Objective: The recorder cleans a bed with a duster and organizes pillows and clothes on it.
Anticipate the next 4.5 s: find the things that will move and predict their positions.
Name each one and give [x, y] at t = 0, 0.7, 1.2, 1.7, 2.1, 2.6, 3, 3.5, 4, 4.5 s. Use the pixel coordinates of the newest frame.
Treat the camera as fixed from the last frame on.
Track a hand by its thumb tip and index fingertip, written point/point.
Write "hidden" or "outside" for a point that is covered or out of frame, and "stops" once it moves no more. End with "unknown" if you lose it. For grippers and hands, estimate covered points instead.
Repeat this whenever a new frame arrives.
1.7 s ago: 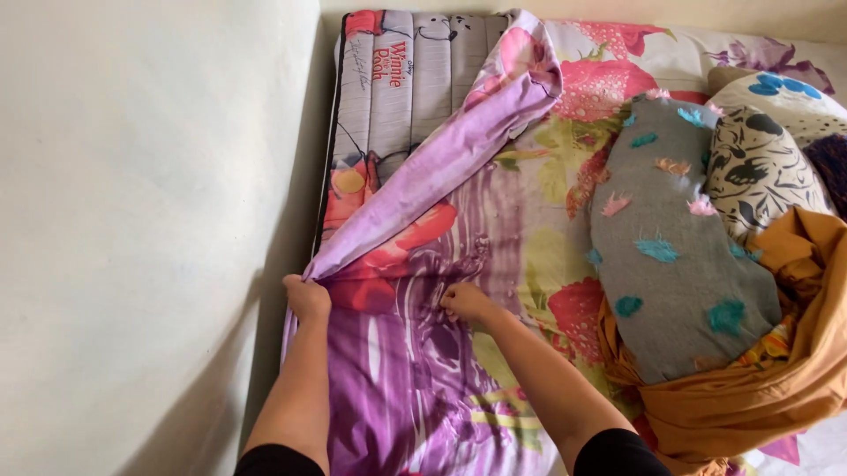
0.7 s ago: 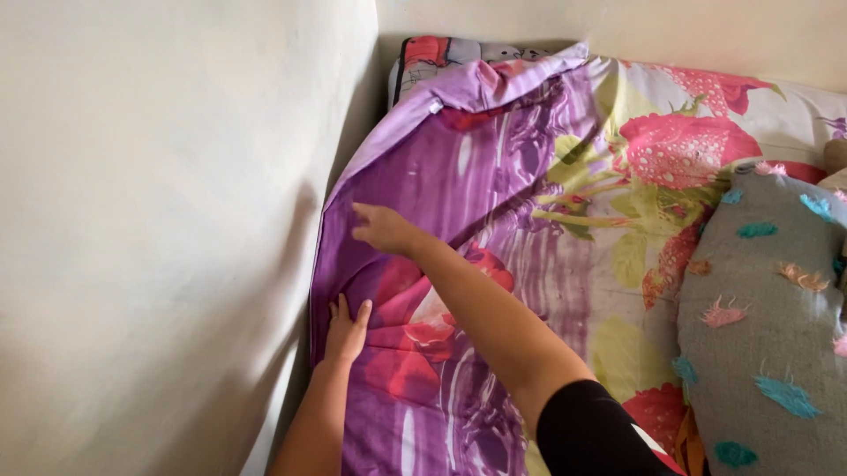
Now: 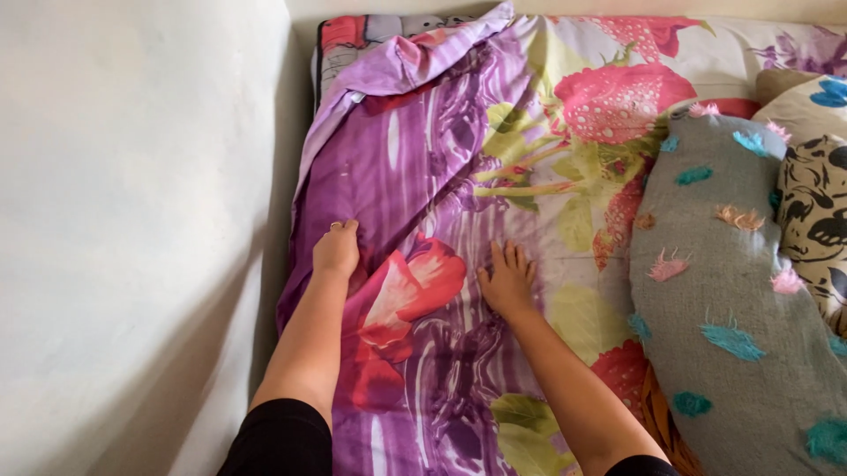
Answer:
purple floral bed sheet: [510, 251] [519, 286] [543, 361] outside outside outside outside outside outside [528, 434]
left hand: [349, 233]/[350, 217] [399, 271]/[368, 245] [456, 472]/[421, 424] outside outside outside outside outside outside outside
right hand: [479, 270]/[496, 240] [404, 397]/[399, 354] outside/[489, 449] outside outside outside outside outside outside outside

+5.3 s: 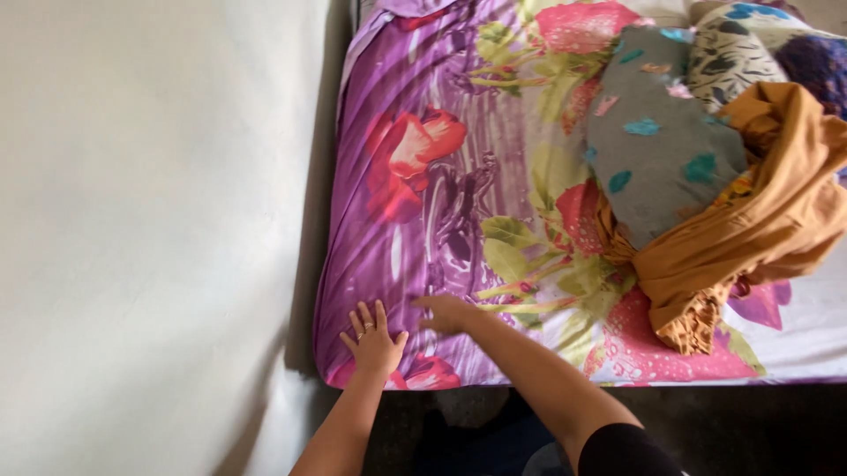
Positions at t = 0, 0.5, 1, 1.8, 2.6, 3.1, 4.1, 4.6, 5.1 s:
purple floral bed sheet: [510, 198] [510, 198] [510, 198] [510, 198] [510, 198] [504, 114] [482, 112] stops
left hand: [401, 327]/[375, 299] [400, 320]/[381, 287] [464, 191]/[450, 170] [432, 98]/[397, 91] [423, 71]/[404, 59] [393, 36]/[370, 21] outside outside [402, 40]/[361, 26]
right hand: [417, 326]/[410, 304] [549, 227]/[550, 214] [499, 178]/[507, 153] [497, 84]/[514, 64] [479, 73]/[513, 57] [478, 75]/[511, 61] [471, 81]/[509, 64] stops

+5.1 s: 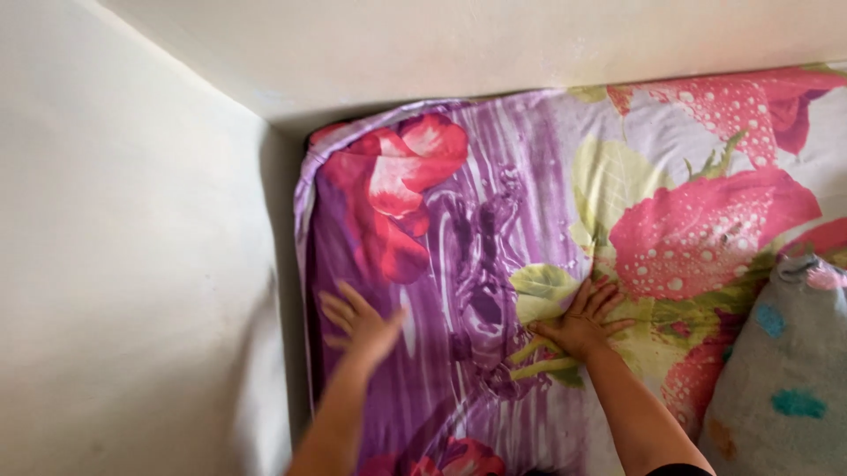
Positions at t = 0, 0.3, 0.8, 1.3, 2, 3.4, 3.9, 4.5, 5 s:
purple floral bed sheet: [536, 271] [536, 271] [536, 271] [521, 258] [473, 242] [452, 256] [495, 254] [532, 241] [544, 232]
left hand: [408, 308]/[335, 285] [432, 342]/[348, 331] [438, 315]/[349, 296] [421, 294]/[335, 299] [414, 282]/[338, 290] [409, 283]/[330, 291] [408, 288]/[325, 292] [284, 181]/[286, 178] [287, 163]/[289, 163]
right hand: [533, 324]/[594, 280] [541, 340]/[604, 294] [513, 319]/[530, 261] [375, 174]/[365, 146] [306, 148]/[297, 132] [323, 135]/[348, 116] [399, 209]/[415, 166] [408, 219]/[425, 179] [406, 214]/[425, 172]

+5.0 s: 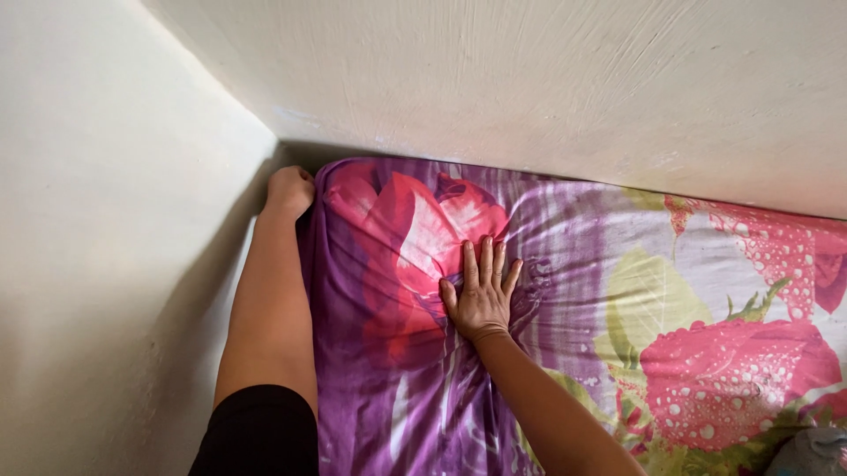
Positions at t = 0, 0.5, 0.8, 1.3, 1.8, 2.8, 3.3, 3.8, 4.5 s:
purple floral bed sheet: [569, 317] [565, 328] [554, 334] [533, 406] stops
left hand: [308, 184]/[309, 182] [319, 167]/[320, 167] [303, 233]/[303, 227] outside/[338, 450] outside/[338, 446] outside/[329, 468] outside outside outside
right hand: [442, 281]/[472, 241] [441, 286]/[470, 245] [444, 285]/[474, 244] [467, 354]/[506, 307] [544, 458]/[610, 427] [557, 475]/[625, 437] outside/[624, 436] outside/[632, 439] outside

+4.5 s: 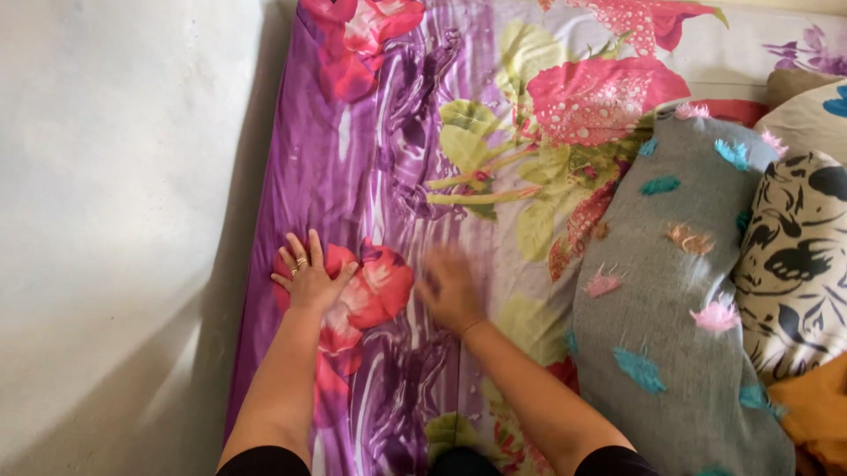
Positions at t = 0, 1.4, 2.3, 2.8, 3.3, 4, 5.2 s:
purple floral bed sheet: [476, 231] [489, 361] outside outside outside outside outside
left hand: [356, 264]/[308, 231] [251, 456]/[250, 442] outside outside outside outside outside
right hand: [417, 282]/[422, 254] outside outside outside outside outside outside

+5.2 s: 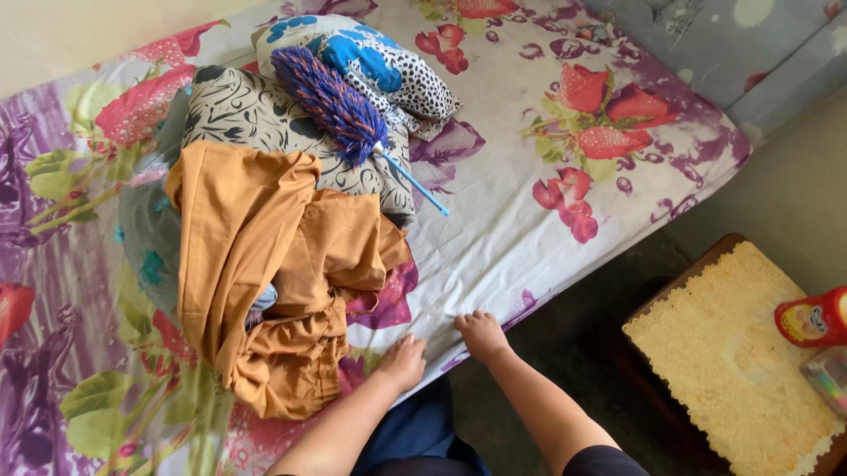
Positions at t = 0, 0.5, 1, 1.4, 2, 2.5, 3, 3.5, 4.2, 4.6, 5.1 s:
purple floral bed sheet: [476, 238] [472, 60] stops
purple duster with blue handle: [339, 111] [339, 111] [344, 94] [462, 95] [466, 205] [452, 302] [339, 423] outside outside [8, 351] [63, 233]
left hand: [424, 362]/[423, 349] [419, 337]/[423, 301] [421, 311]/[423, 287] [436, 269]/[418, 244] [449, 290]/[393, 283] [408, 352]/[358, 338] [261, 443]/outside [202, 454]/outside outside [85, 448]/outside [15, 411]/outside
right hand: [467, 331]/[462, 324] [477, 314]/[482, 313] [404, 182]/[412, 178] [492, 195]/[487, 194] [547, 227]/[543, 226] [535, 271]/[530, 270] [421, 362]/[424, 360] [263, 427]/[266, 427] [138, 423]/[144, 425] [141, 373]/[150, 373] [124, 309]/[130, 312]

